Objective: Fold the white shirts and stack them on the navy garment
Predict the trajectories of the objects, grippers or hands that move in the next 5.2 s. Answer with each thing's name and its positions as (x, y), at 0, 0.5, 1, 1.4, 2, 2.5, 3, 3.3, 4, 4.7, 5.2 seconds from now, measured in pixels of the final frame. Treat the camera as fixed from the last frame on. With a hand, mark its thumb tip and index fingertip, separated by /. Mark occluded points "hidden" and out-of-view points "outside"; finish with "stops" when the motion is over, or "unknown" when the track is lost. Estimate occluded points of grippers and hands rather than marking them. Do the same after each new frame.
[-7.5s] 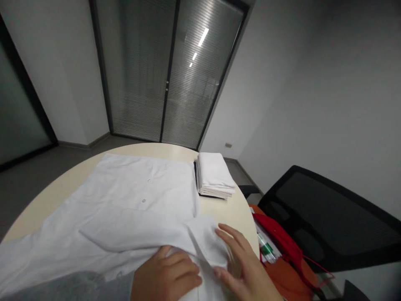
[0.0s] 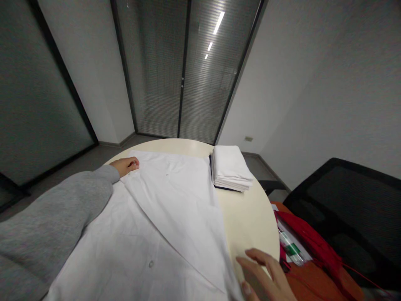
white button-up shirt: (160, 224) (159, 223) (158, 218) (156, 218) (171, 209) (173, 202) (162, 203) (161, 204) (164, 207) stops
left hand: (139, 167)/(137, 167) (138, 166)/(137, 167) (148, 159)/(149, 157) (144, 162)/(145, 159) (204, 166)/(204, 161) (204, 162)/(205, 155) (119, 166)/(118, 169) (74, 207)/(84, 210) (91, 200)/(76, 210) (95, 197)/(79, 196) (72, 225)/(67, 215)

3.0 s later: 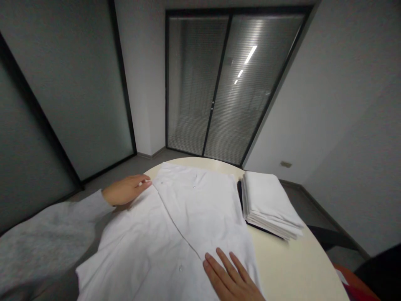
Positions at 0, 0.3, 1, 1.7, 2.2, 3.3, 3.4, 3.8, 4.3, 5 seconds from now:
white button-up shirt: (186, 232) (185, 233) (186, 234) (186, 235) (185, 235) (188, 236) (189, 238) (188, 240) (185, 240) (184, 241)
left hand: (153, 183)/(151, 185) (113, 216)/(118, 219) (125, 212)/(113, 218) (130, 210)/(117, 205) (107, 234)/(105, 221) (81, 185)/(42, 167) (124, 194)/(121, 176) (152, 253)/(165, 228) (96, 279)/(103, 268) unknown
right hand: (217, 285)/(204, 265) (212, 293)/(202, 266) outside/(202, 268) outside/(202, 268) outside/(202, 268) outside/(202, 271) outside/(202, 271) outside/(214, 262) (240, 226)/(241, 212) (223, 194)/(220, 188)

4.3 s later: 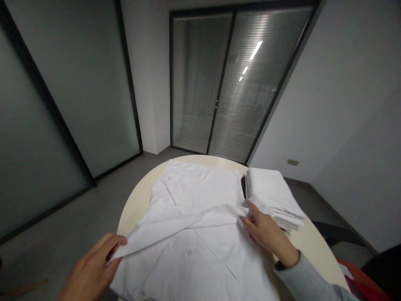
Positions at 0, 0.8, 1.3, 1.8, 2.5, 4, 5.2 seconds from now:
white button-up shirt: (193, 226) (191, 229) (190, 229) (189, 230) (187, 228) (183, 227) (206, 213)
right hand: (243, 215)/(244, 204) (227, 187)/(224, 182) (228, 198)/(226, 198) (229, 198)/(230, 199) (231, 198)/(231, 200) (192, 235)/(186, 212) (233, 212)/(237, 197)

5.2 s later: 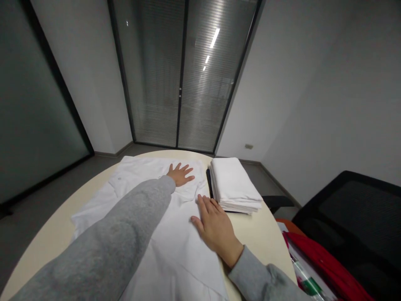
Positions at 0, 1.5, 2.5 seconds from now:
white button-up shirt: (164, 224) (163, 229) (158, 243)
left hand: (195, 177)/(194, 169) (197, 173)/(200, 168) (207, 200)/(210, 188)
right hand: (193, 217)/(198, 197) (180, 267)/(180, 229) (188, 292)/(183, 254)

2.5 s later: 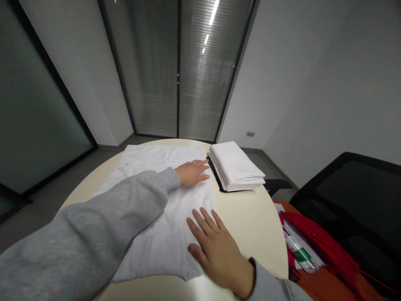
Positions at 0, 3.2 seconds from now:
white button-up shirt: (164, 212) (155, 202)
left hand: (207, 178)/(210, 169) (148, 238)/(164, 211)

